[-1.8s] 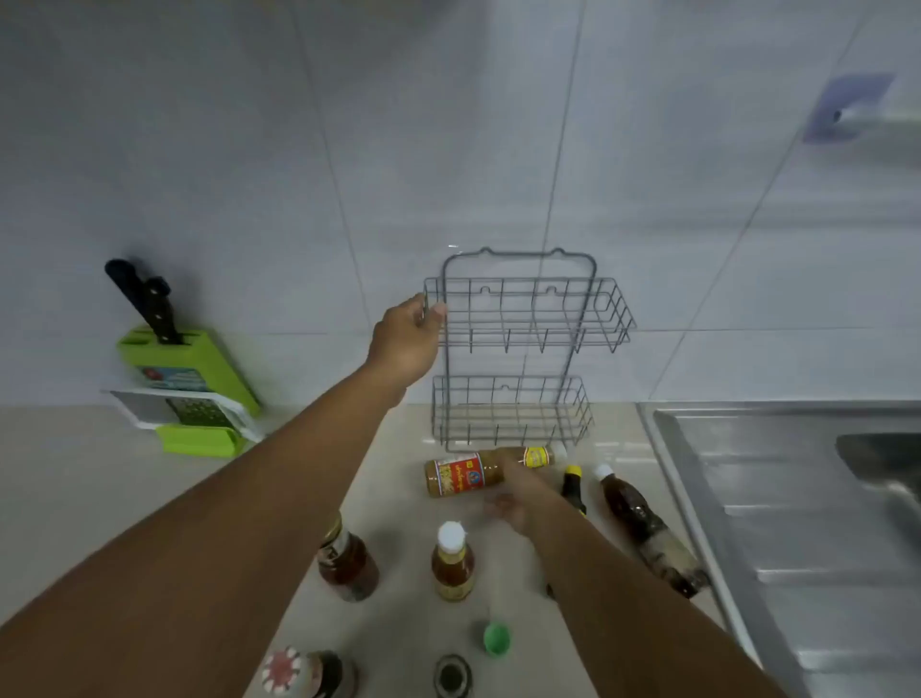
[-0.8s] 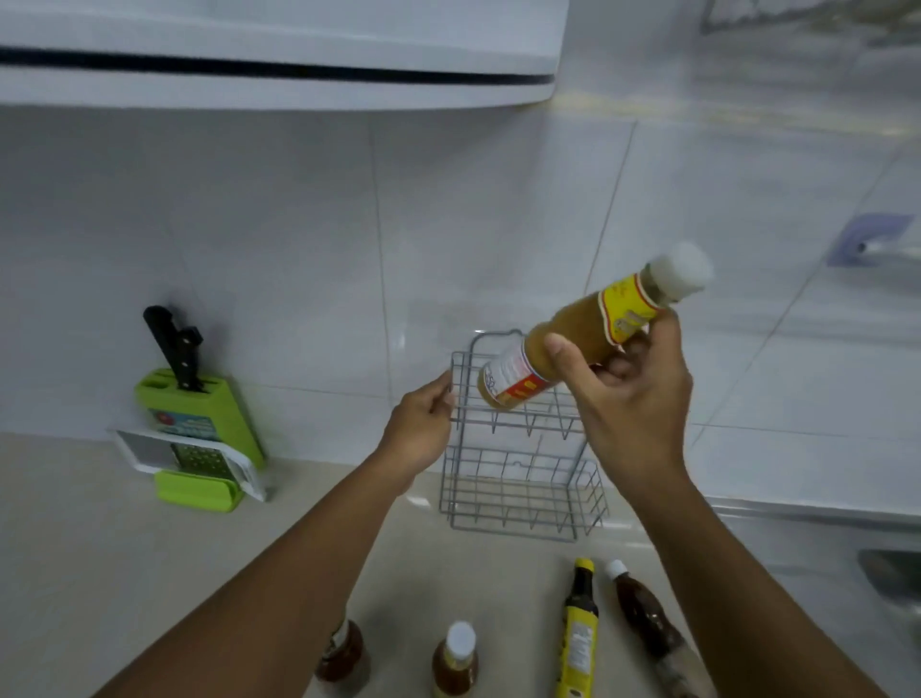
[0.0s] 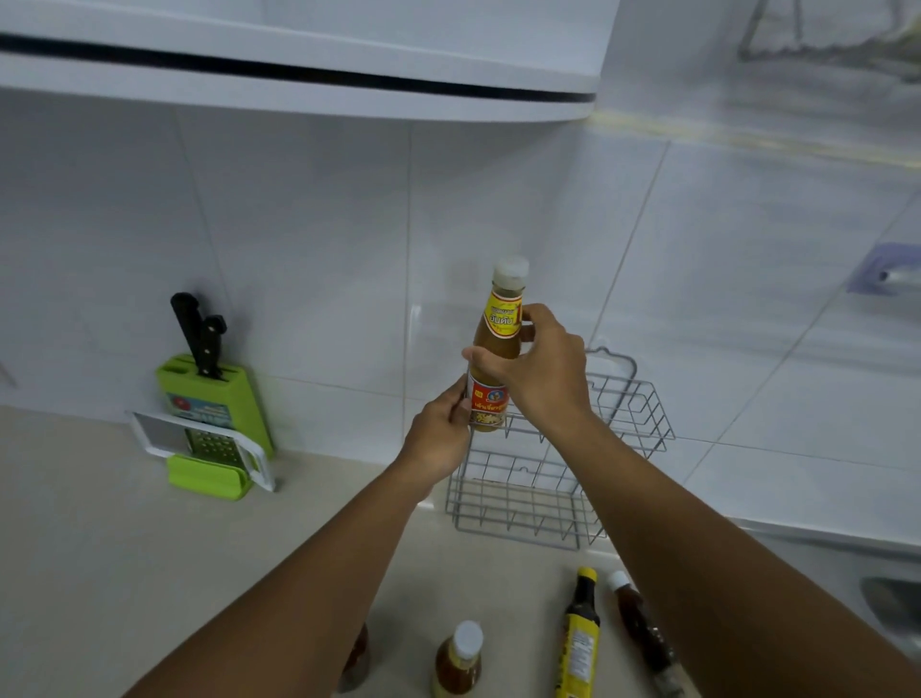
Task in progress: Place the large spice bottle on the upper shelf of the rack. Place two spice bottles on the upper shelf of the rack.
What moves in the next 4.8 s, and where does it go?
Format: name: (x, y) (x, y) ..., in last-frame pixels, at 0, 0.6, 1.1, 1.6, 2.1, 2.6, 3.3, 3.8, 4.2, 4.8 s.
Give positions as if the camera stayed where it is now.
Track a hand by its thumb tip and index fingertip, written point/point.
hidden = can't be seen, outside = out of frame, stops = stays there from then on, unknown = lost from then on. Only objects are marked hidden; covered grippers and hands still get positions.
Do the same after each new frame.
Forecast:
dark sauce bottle with yellow cap: (580, 639) (580, 639) (580, 639) (587, 640) (686, 532) (607, 340) (567, 381) (542, 380) stops
dark brown sauce bottle with white cap: (649, 638) (649, 638) (649, 638) (660, 649) (756, 541) (649, 350) (600, 378) (578, 376) stops
left hand: (469, 390)/(476, 368) (487, 469)/(475, 471) (620, 590)/(593, 571) (606, 649)/(570, 625) (688, 495)/(677, 476) (624, 349)/(614, 305) (586, 341)/(573, 300) (543, 331)/(554, 313) (568, 311)/(573, 271) (269, 577)/(315, 547)
right hand: (468, 344)/(513, 310) (485, 391)/(528, 355) (673, 541)/(676, 526) (654, 669)/(677, 652) (737, 535)/(740, 519) (628, 374)/(652, 347) (586, 404)/(595, 366) (566, 403)/(574, 369) (567, 416)/(589, 360) (356, 593)/(355, 537)

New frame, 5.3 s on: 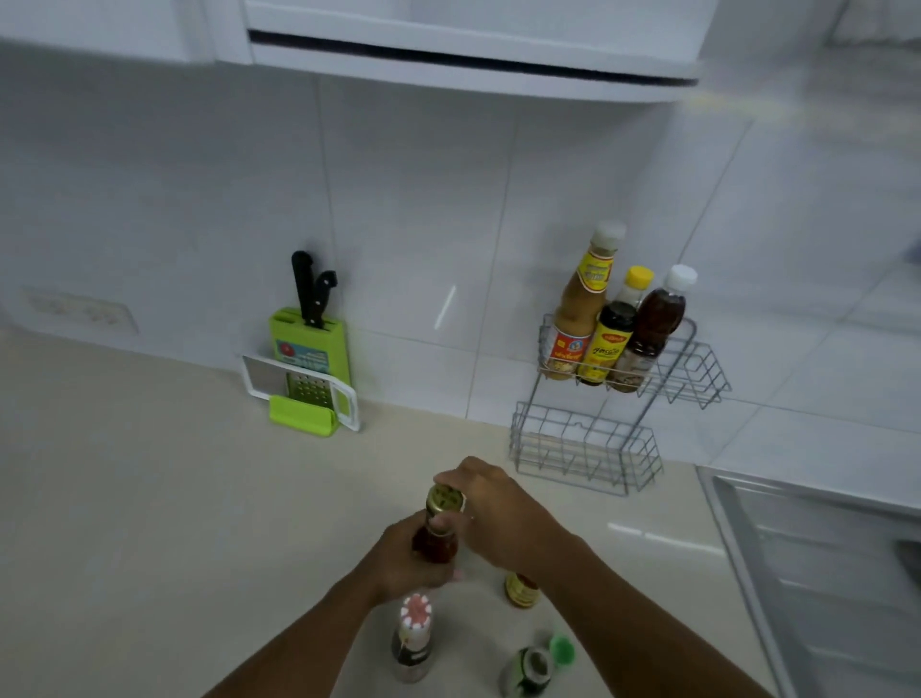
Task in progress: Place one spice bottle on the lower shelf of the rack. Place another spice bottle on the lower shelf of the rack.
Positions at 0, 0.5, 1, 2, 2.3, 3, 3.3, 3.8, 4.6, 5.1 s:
red sauce bottle with gold cap: (437, 533) (445, 463) (530, 441) (633, 456) (638, 442) (564, 413) (548, 417) stops
small chili sauce bottle with white cap and yellow label: (521, 586) (521, 586) (521, 586) (521, 586) (521, 586) (521, 586) (521, 586) (521, 586) (532, 565) (590, 481)
left hand: (449, 583)/(449, 544) (428, 509)/(458, 478) (542, 484)/(543, 444) (648, 517)/(638, 427) (577, 459)/(566, 394) (529, 448)/(536, 443) (524, 451)/(536, 441) (515, 454)/(520, 438) (520, 565)/(537, 513) (600, 538)/(605, 491)
right hand: (439, 510)/(435, 474) (537, 443)/(508, 404) (630, 372)/(608, 379) (638, 461)/(624, 444) (627, 451)/(637, 429) (558, 426)/(565, 410) (542, 419)/(548, 404) (534, 425)/(543, 398) (548, 560)/(551, 550) (659, 442)/(674, 451)

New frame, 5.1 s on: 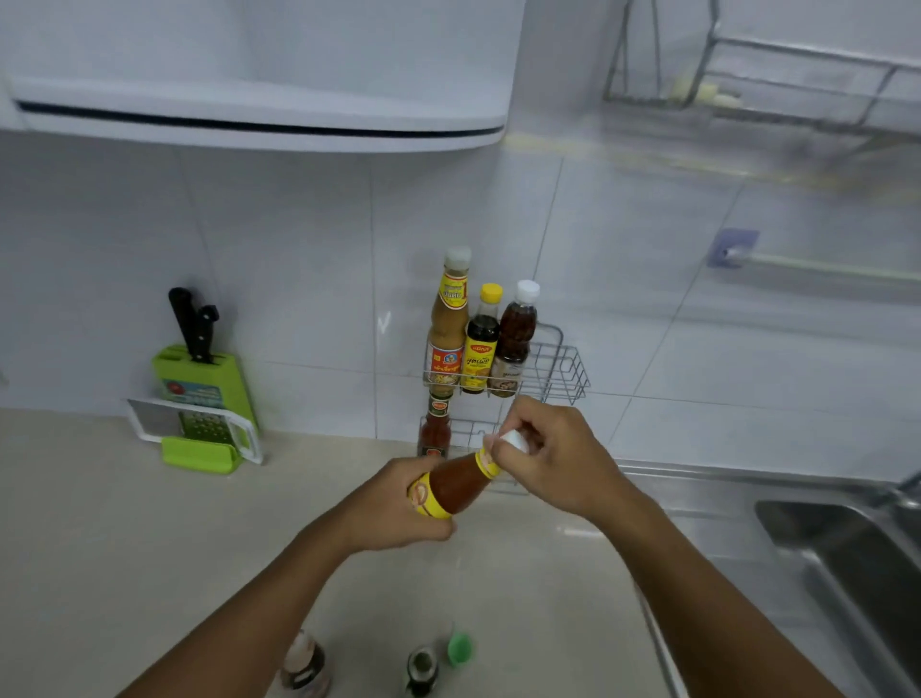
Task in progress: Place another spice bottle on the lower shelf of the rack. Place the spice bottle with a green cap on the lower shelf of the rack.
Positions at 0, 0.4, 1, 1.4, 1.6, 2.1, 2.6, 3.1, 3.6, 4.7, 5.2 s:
small chili sauce bottle with white cap and yellow label: (458, 481) (483, 470) (496, 490) (508, 480) (516, 454) (489, 429) (469, 437) stops
small dark bottle with green label: (422, 671) (422, 671) (422, 671) (422, 671) (422, 671) (422, 671) (422, 671) (422, 671) (422, 671) (424, 648) (459, 611)
green bottle cap: (459, 649) (459, 649) (459, 649) (459, 649) (459, 649) (459, 649) (459, 649) (459, 649) (459, 649) (477, 670) (496, 582)
left hand: (456, 531)/(463, 487) (448, 504)/(456, 448) (470, 526)/(478, 475) (497, 507)/(492, 454) (503, 498)/(492, 449) (434, 460)/(405, 432) (436, 469)/(433, 442) (430, 472)/(433, 445) (427, 489)/(440, 466) (452, 668)/(444, 647) (477, 646)/(465, 615)
right hand: (489, 436)/(505, 442) (536, 443)/(534, 462) (545, 452)/(533, 460) (539, 427)/(538, 436) (490, 448)/(493, 453) (476, 438)/(490, 412) (459, 441)/(472, 420) (460, 457)/(473, 429) (489, 477)/(491, 445) (473, 696)/(489, 657) (497, 608)/(473, 561)

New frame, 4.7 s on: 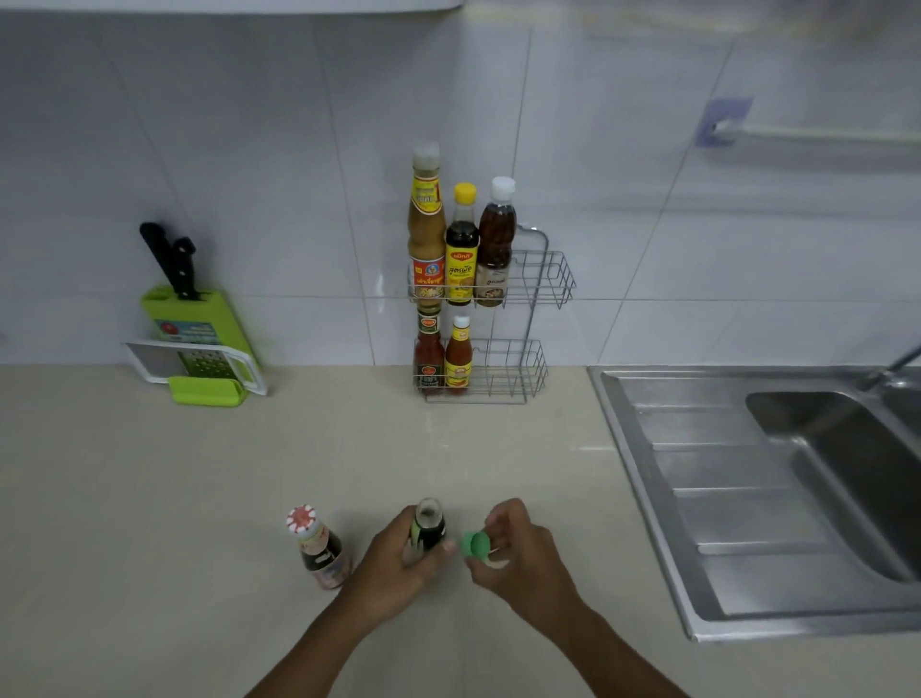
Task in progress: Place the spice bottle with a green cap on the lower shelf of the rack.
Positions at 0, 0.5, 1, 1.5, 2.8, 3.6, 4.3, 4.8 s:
small dark bottle with green label: (426, 528) (451, 491) (469, 459) (484, 428) (492, 406) (503, 337) (483, 362) (480, 365)
green bottle cap: (476, 544) (485, 465) (501, 439) hidden hidden (523, 327) (487, 345) (485, 345)
left hand: (452, 542)/(444, 526) (469, 517)/(457, 494) (481, 481)/(464, 452) (504, 456)/(501, 436) (511, 426)/(502, 408) (420, 383)/(401, 361) (412, 387)/(419, 361) (399, 383)/(393, 364)
right hand: (473, 563)/(486, 532) (485, 485)/(460, 446) (481, 407)/(507, 457) (501, 378)/(469, 357) (483, 333)/(481, 321) (501, 339)/(508, 334) (478, 363)/(486, 352) (500, 385)/(506, 359)

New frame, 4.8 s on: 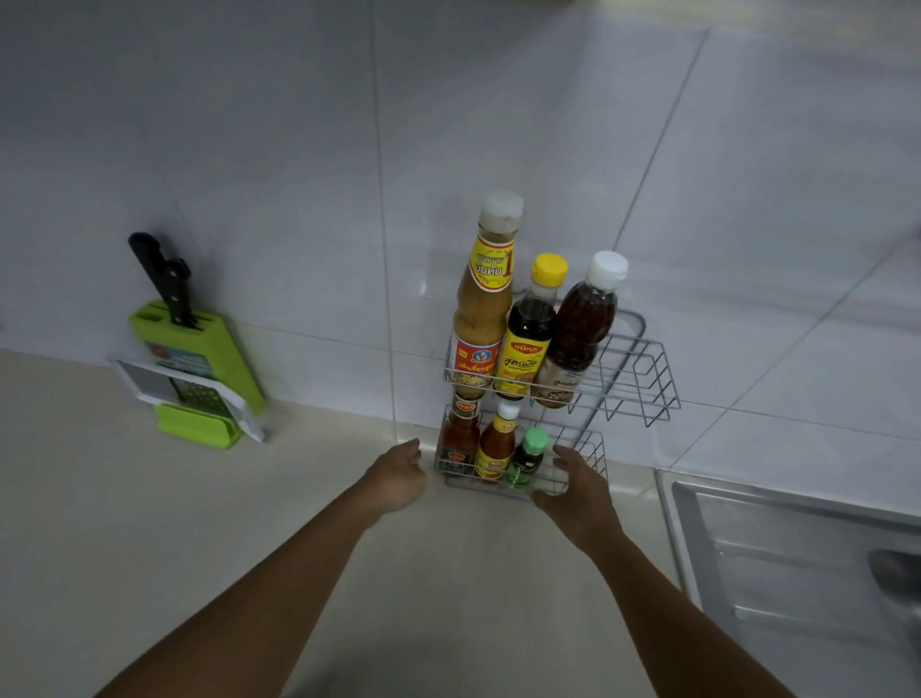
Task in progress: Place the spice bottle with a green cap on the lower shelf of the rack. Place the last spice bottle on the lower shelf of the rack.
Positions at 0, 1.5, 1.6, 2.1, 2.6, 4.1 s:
dark sauce bottle with red and white cap: hidden outside outside (417, 670) (471, 657) (563, 454)
left hand: (414, 474)/(412, 440) outside outside (407, 691)/(408, 626) (468, 673)/(469, 609) (440, 480)/(452, 432)
right hand: (545, 500)/(557, 460) (334, 630)/(345, 586) (373, 605)/(369, 571) (514, 591)/(490, 617) (557, 578)/(543, 604) (557, 453)/(569, 445)

